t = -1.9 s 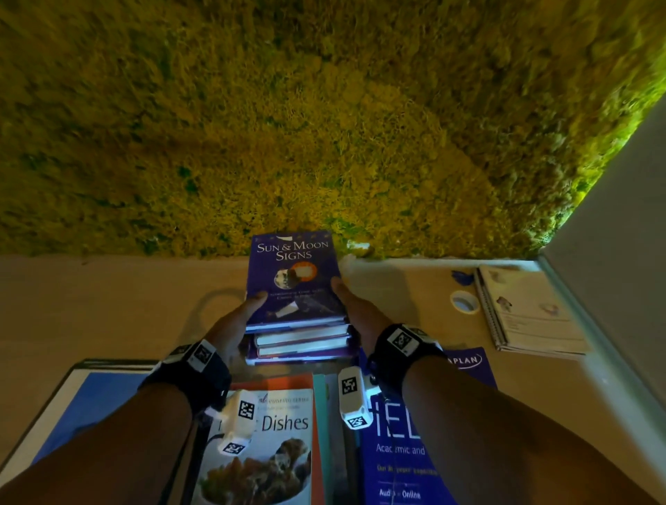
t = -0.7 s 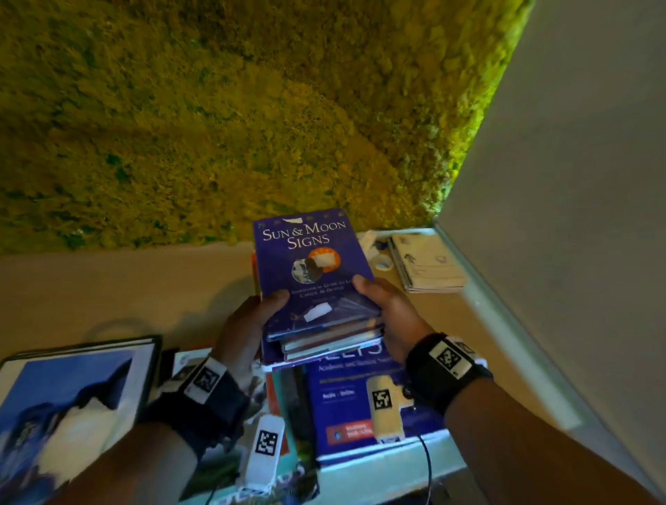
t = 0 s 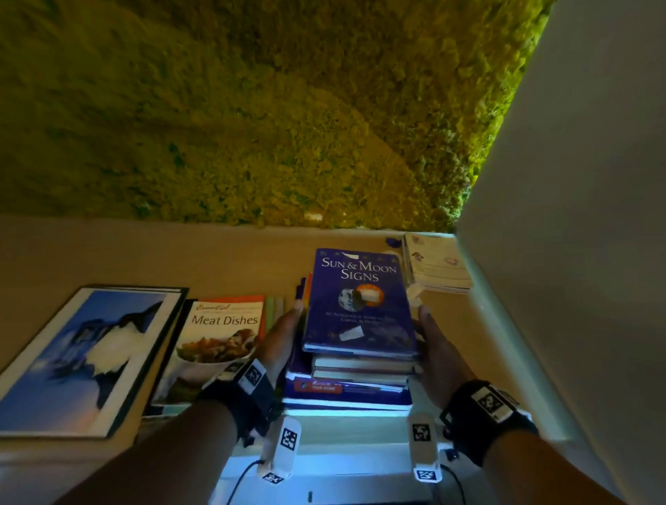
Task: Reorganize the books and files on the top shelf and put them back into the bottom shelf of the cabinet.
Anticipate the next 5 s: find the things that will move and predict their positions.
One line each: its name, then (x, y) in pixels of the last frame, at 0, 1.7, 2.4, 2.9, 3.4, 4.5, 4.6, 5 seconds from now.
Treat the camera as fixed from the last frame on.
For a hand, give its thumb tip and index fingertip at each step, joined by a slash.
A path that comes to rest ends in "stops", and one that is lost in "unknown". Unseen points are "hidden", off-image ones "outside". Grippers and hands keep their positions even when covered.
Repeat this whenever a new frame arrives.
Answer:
stack of books topped by purple Sun & Moon Signs: (360, 305) hidden outside (321, 503) (278, 462) (252, 409) (247, 408) (240, 406)
stack of large purple IELTS books: (349, 390) hidden outside outside outside (261, 433) (257, 430) (253, 426)

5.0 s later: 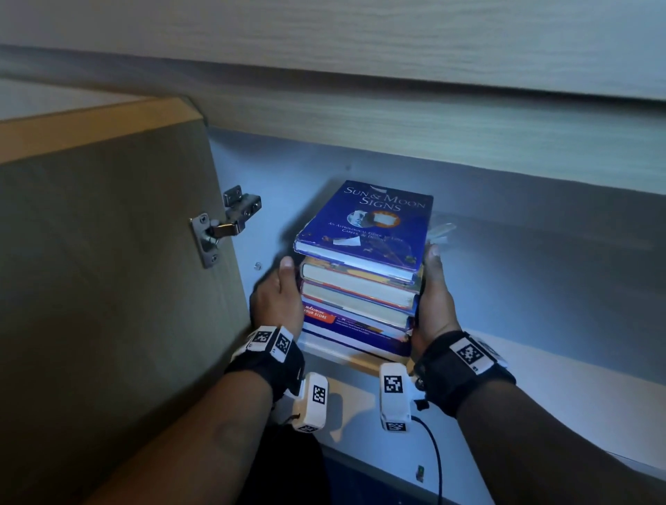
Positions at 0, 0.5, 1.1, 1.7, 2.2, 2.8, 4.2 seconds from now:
stack of books topped by purple Sun & Moon Signs: (365, 237) (365, 238) (352, 238) (351, 237) (350, 240) (343, 236) (332, 208)
stack of large purple IELTS books: (354, 334) (355, 337) (353, 340) (351, 335) (348, 337) (334, 329) (377, 159)
left hand: (284, 255)/(298, 273) (304, 281)/(311, 273) (288, 281)/(297, 272) (297, 260)/(274, 228) (295, 284)/(296, 250) (298, 307)/(265, 274) (364, 298)/(384, 285)
right hand: (433, 249)/(396, 254) (425, 263)/(396, 271) (411, 267)/(402, 257) (398, 241)/(413, 210) (418, 262)/(411, 251) (391, 272)/(383, 265) (419, 276)/(400, 285)

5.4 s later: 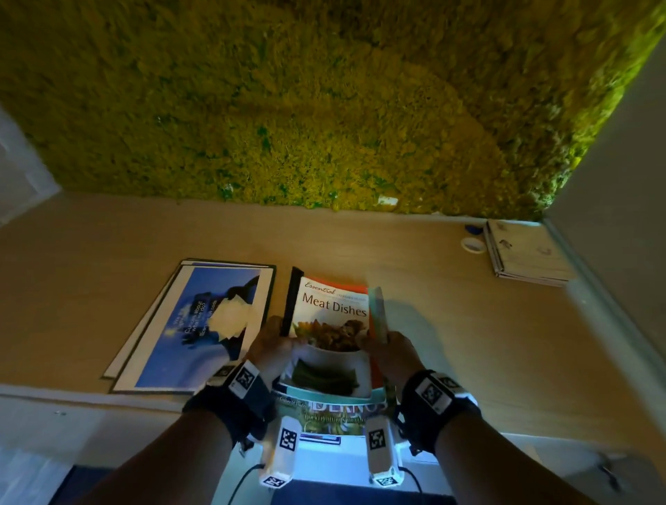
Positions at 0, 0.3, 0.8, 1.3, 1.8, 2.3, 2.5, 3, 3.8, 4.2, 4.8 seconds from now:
stack of magazines topped by Meat Dishes cookbook: (330, 342) (343, 305) (352, 314) (351, 312) (350, 311) (346, 309) (348, 313) (352, 315) outside outside (383, 414)
left hand: (298, 339)/(289, 324) (311, 327)/(307, 299) (319, 331)/(307, 294) (326, 335)/(309, 299) (324, 334)/(310, 304) (327, 335)/(308, 300) (323, 335)/(308, 301) (326, 338)/(310, 308) outside outside (378, 427)/(362, 400)
right hand: (355, 332)/(363, 338) (377, 312)/(390, 303) (388, 333)/(391, 312) (390, 334)/(384, 326) (392, 337)/(388, 329) (382, 329)/(384, 330) (387, 337)/(388, 338) (372, 358)/(380, 350) outside outside (403, 431)/(404, 419)

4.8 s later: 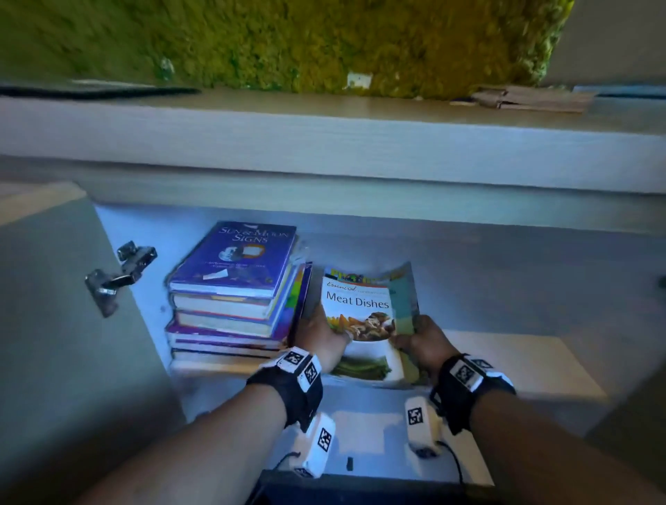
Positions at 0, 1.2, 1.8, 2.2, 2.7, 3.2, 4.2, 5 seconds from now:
stack of magazines topped by Meat Dishes cookbook: (361, 325) (354, 327) (352, 326) (347, 326) stops
stack of folders with blue picture cover: (99, 90) (99, 90) (99, 90) (99, 90) (99, 90) (81, 85) (196, 1) (460, 235)
left hand: (352, 331)/(329, 302) (350, 388)/(343, 336) (358, 382)/(340, 333) (356, 310)/(342, 324) outside (11, 68)/outside outside (317, 245)/(289, 203)
right hand: (391, 343)/(392, 335) (380, 334)/(388, 322) (381, 336)/(380, 329) (370, 323)/(366, 337) outside (112, 51)/(137, 81) outside outside/(654, 285)

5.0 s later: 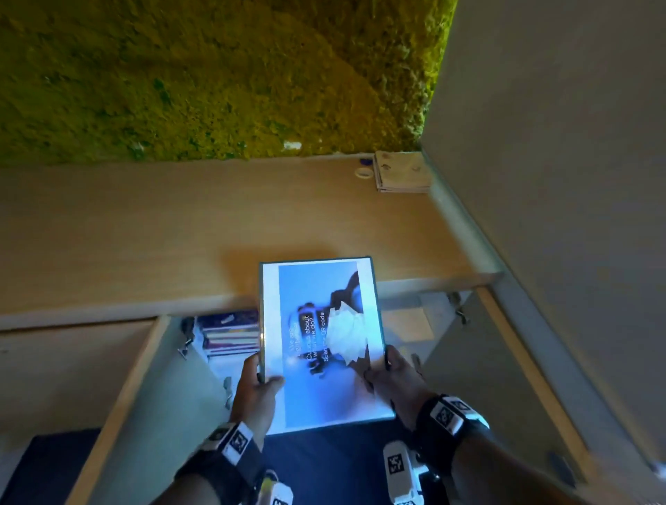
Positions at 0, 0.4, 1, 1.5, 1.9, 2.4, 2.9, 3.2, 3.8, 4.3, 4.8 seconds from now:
stack of folders with blue picture cover: (324, 342) (370, 383) (378, 311) (382, 310) (390, 308) (391, 312) stops
left hand: (282, 376)/(273, 355) (332, 412)/(334, 389) (373, 346)/(359, 315) (371, 346)/(365, 323) (382, 343)/(376, 321) (373, 344)/(372, 325) (388, 315)/(392, 317) (402, 211)/(394, 200) (382, 161)/(376, 161) (386, 154)/(383, 160) (376, 163)/(378, 151)
right hand: (360, 364)/(363, 358) (409, 419)/(405, 406) (401, 325)/(398, 316) (402, 315)/(414, 314) (402, 320)/(408, 314) (390, 333)/(391, 327) (390, 311)/(386, 313) (422, 211)/(423, 200) (411, 168)/(428, 166) (407, 175)/(421, 179) (403, 165)/(409, 153)

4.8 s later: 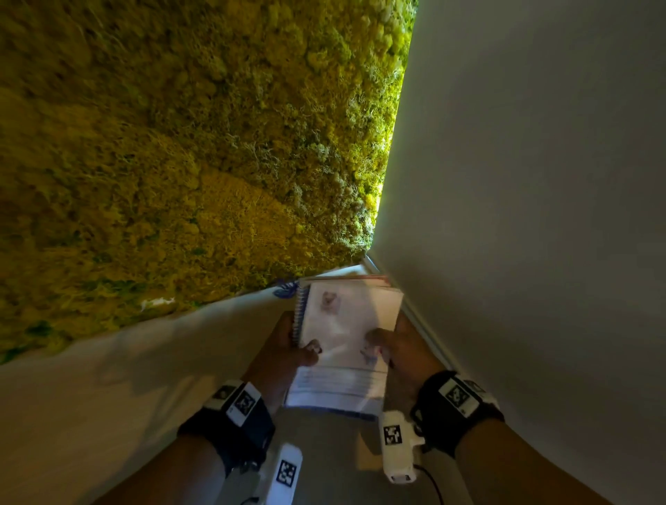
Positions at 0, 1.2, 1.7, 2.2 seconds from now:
stack of white spiral notebooks: (342, 344) outside outside outside
left hand: (317, 362)/(315, 324) outside outside outside
right hand: (361, 343)/(364, 312) outside outside outside

